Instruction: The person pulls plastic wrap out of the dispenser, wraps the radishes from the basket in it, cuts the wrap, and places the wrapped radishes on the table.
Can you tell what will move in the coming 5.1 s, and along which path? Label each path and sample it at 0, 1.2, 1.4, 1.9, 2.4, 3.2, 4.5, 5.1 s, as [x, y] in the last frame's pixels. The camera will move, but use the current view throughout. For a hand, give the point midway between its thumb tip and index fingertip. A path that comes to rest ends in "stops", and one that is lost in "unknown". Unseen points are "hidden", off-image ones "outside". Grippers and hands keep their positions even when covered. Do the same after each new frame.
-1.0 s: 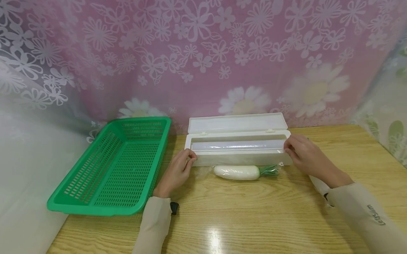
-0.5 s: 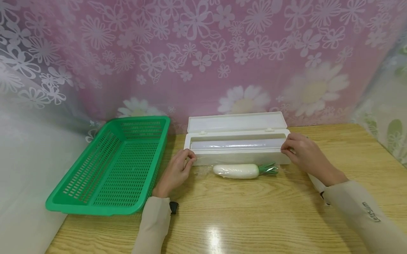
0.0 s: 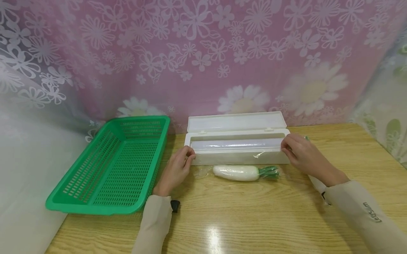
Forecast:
sheet of clear plastic wrap: [238, 159] [238, 159] [238, 159] [238, 159] [238, 163] [239, 170] stops
left hand: [200, 156] [201, 154] [200, 153] [200, 153] [200, 157] [200, 168] [231, 175] [236, 172]
right hand: [285, 151] [285, 157] [286, 156] [285, 155] [285, 158] [288, 171] [268, 174] [262, 172]

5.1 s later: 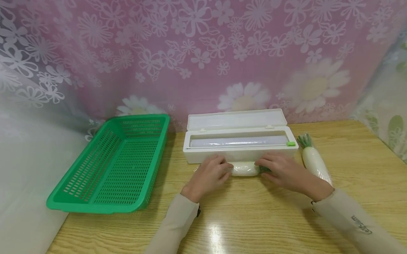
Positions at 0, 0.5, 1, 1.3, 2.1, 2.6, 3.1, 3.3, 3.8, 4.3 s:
white radish with green leaves: [244, 169] [243, 168] [243, 166] [242, 170] [242, 171] [245, 169] [246, 168] [246, 165] [269, 160] [310, 154]
sheet of clear plastic wrap: [242, 169] [242, 168] [241, 166] [241, 170] [241, 171] [244, 169] [245, 168] [245, 165] [268, 161] [309, 156]
left hand: [237, 170] [233, 171] [225, 162] [220, 165] [217, 170] [220, 170] [218, 165] [218, 162] [249, 174] [295, 175]
right hand: [262, 171] [265, 172] [271, 163] [275, 161] [276, 173] [283, 168] [284, 162] [285, 160] [306, 146] [338, 127]

